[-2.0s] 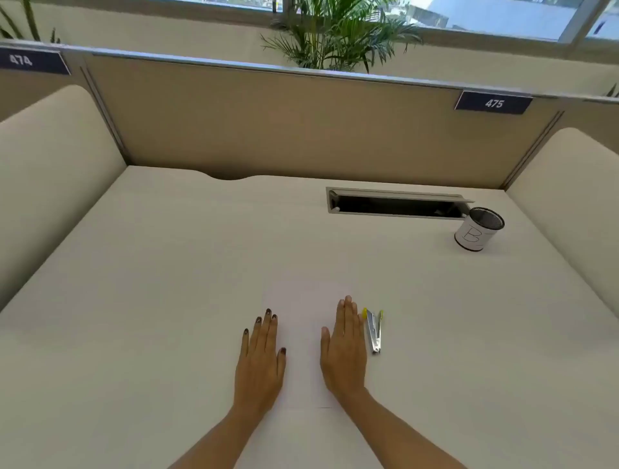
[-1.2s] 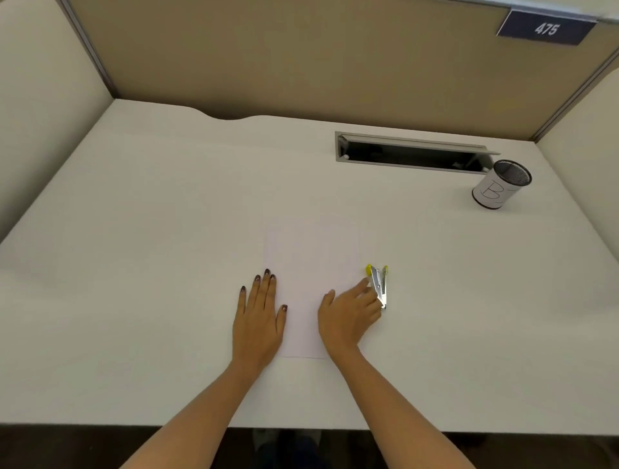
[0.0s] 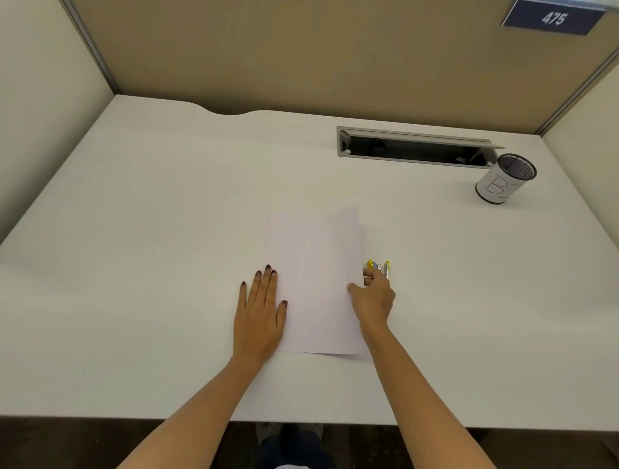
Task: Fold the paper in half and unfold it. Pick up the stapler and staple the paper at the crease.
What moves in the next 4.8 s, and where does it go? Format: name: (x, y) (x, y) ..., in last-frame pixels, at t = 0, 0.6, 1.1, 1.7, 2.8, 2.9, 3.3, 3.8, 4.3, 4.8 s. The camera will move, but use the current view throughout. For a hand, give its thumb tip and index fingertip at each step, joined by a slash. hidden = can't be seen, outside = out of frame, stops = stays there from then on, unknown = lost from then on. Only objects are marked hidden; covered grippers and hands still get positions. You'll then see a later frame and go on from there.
pale lilac paper sheets: (314, 279) (302, 257) (314, 225) (310, 235) (293, 241) (291, 238) (286, 237) (304, 233) (310, 246) (311, 251)
left hand: (280, 301)/(271, 274) (249, 260)/(253, 251) (250, 233)/(257, 229) (257, 237)/(261, 226) (228, 206)/(230, 198) (221, 207)/(227, 209) (199, 219)/(209, 229) (209, 228)/(218, 234) (223, 243)/(221, 236) (230, 260)/(230, 253)
right hand: (352, 286)/(360, 273) (353, 275)/(355, 260) (357, 249)/(369, 236) (353, 251)/(368, 231) (354, 231)/(346, 221) (356, 227)/(348, 219) (385, 241)/(392, 235) (386, 239)/(389, 227) (377, 258)/(378, 253) (373, 270)/(378, 257)

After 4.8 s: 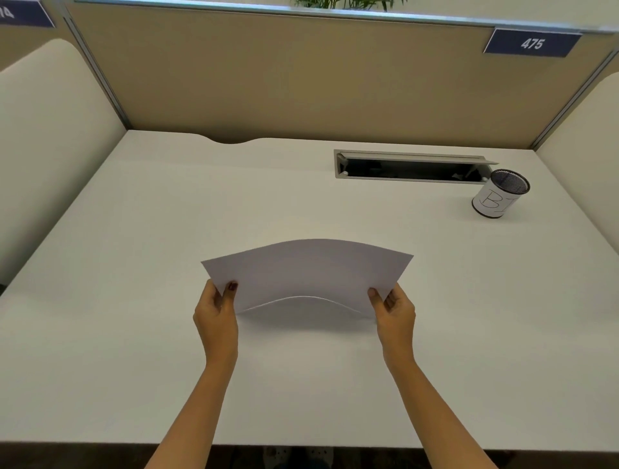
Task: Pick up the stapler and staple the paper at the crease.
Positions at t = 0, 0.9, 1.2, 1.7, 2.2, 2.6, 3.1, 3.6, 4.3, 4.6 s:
pale lilac paper sheets: (309, 271) (300, 271) (305, 243) (295, 240) (295, 255) (316, 251) (302, 252) (294, 250) (284, 252) (282, 250)
left hand: (231, 282)/(231, 275) (257, 241)/(240, 214) (245, 238)/(246, 231) (233, 247)/(237, 242) (245, 276)/(247, 285) (244, 294)/(252, 286) (316, 314)/(302, 292) (318, 313)/(295, 287) (310, 308)/(291, 285) (307, 305)/(290, 283)
right hand: (370, 288)/(375, 274) (376, 252)/(365, 245) (371, 241)/(372, 229) (354, 260)/(348, 252) (349, 279)/(348, 288) (355, 279)/(355, 271) (341, 281)/(341, 272) (337, 275)/(335, 266) (369, 286)/(390, 287) (369, 287)/(384, 291)

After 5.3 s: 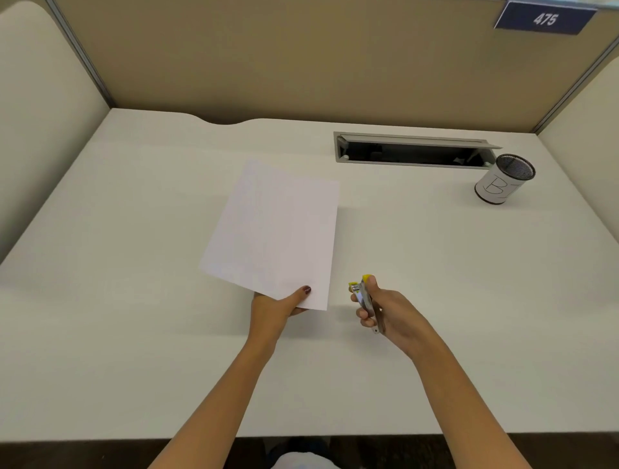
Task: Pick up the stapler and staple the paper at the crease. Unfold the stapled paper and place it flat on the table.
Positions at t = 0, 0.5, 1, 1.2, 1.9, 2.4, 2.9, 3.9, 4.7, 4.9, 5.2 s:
pale lilac paper sheets: (279, 233) (285, 225) (295, 217) (296, 219) (294, 230) (293, 230) (294, 228) (286, 221) (286, 224) stops
small metal stapler with yellow tips: (368, 303) (354, 315) (361, 319) (360, 319) (358, 324) (357, 325) (355, 323) (379, 297) (401, 288) stops
left hand: (308, 289)/(290, 269) (313, 286)/(295, 265) (319, 288)/(301, 264) (321, 289)/(305, 267) (321, 291)/(307, 268) (322, 291)/(307, 268) (322, 288)/(308, 267) (317, 275)/(300, 254) (318, 276)/(300, 253) (319, 277)/(304, 257) (318, 279)/(303, 257)
right hand: (366, 274)/(348, 294) (343, 290)/(333, 309) (339, 300)/(335, 312) (337, 301)/(336, 314) (331, 305)/(335, 322) (330, 305)/(338, 318) (331, 304)/(340, 315) (359, 294)/(373, 285) (392, 281)/(409, 289) (390, 281)/(410, 289) (387, 283)/(417, 283)

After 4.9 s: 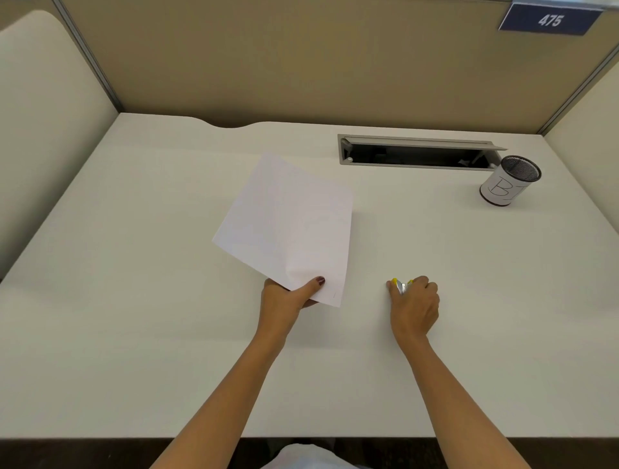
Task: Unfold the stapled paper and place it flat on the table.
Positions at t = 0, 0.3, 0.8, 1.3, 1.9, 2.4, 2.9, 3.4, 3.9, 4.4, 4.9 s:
pale lilac paper sheets: (291, 227) (290, 228) (283, 234) (290, 259) (315, 258) (318, 267) (322, 272) (324, 278) (331, 284) (338, 281) (337, 267)
small metal stapler with yellow tips: (403, 290) (404, 292) (408, 301) (418, 325) stops
left hand: (322, 279)/(307, 258) (322, 280)/(307, 259) (317, 267)/(306, 252) (286, 218)/(304, 247) (314, 210)/(312, 216) (323, 202)/(318, 204) (336, 209)/(325, 204) (336, 215)/(328, 206) (343, 219)/(329, 204) (344, 224)/(334, 199) (320, 199)/(316, 192)
right hand: (393, 283)/(413, 291) (391, 285)/(421, 285) (359, 276)/(358, 254) (336, 243)/(336, 238) (336, 217)/(328, 213) (335, 207)/(331, 205) (335, 214)/(337, 210) (346, 220)/(345, 217) (353, 223)/(354, 218) (347, 227)/(359, 208) (343, 219)/(345, 196)

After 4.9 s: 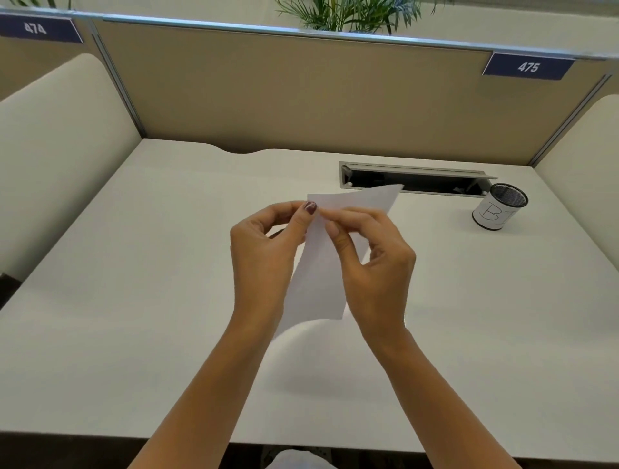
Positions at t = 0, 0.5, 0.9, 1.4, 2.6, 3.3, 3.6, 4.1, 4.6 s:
pale lilac paper sheets: (324, 264) (326, 259) (319, 263) (317, 261) (316, 240) (320, 245) (323, 253) (325, 253) (319, 236)
left hand: (310, 204)/(308, 201) (320, 198)/(315, 192) (317, 199)/(313, 192) (314, 196)/(313, 190) (250, 189)/(258, 188) (261, 235)/(266, 226) (263, 245)/(270, 245) (270, 259)/(279, 253) (269, 275)/(277, 277)
right hand: (329, 222)/(332, 204) (332, 189)/(335, 189) (322, 186)/(324, 185) (322, 185)/(323, 184) (375, 238)/(374, 226) (368, 259)/(367, 246) (365, 268)/(365, 256) (363, 279)/(363, 270) (361, 283)/(357, 283)

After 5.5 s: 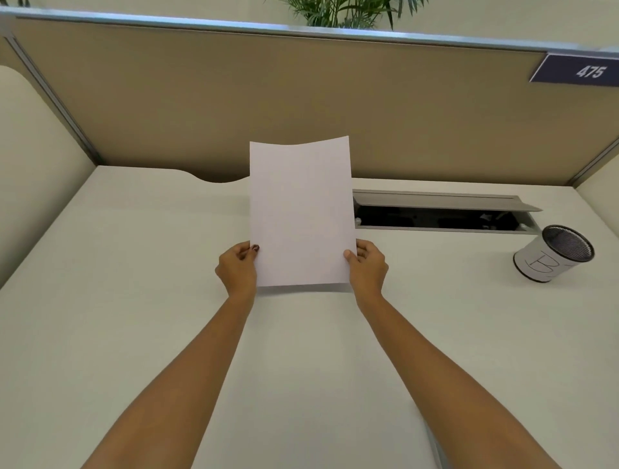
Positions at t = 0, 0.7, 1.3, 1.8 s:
left hand: (253, 247)/(250, 244) (262, 229)/(255, 224) (283, 258)/(263, 233) (276, 256)/(259, 233)
right hand: (350, 252)/(355, 243) (340, 237)/(347, 227) (326, 254)/(343, 235) (326, 255)/(341, 235)

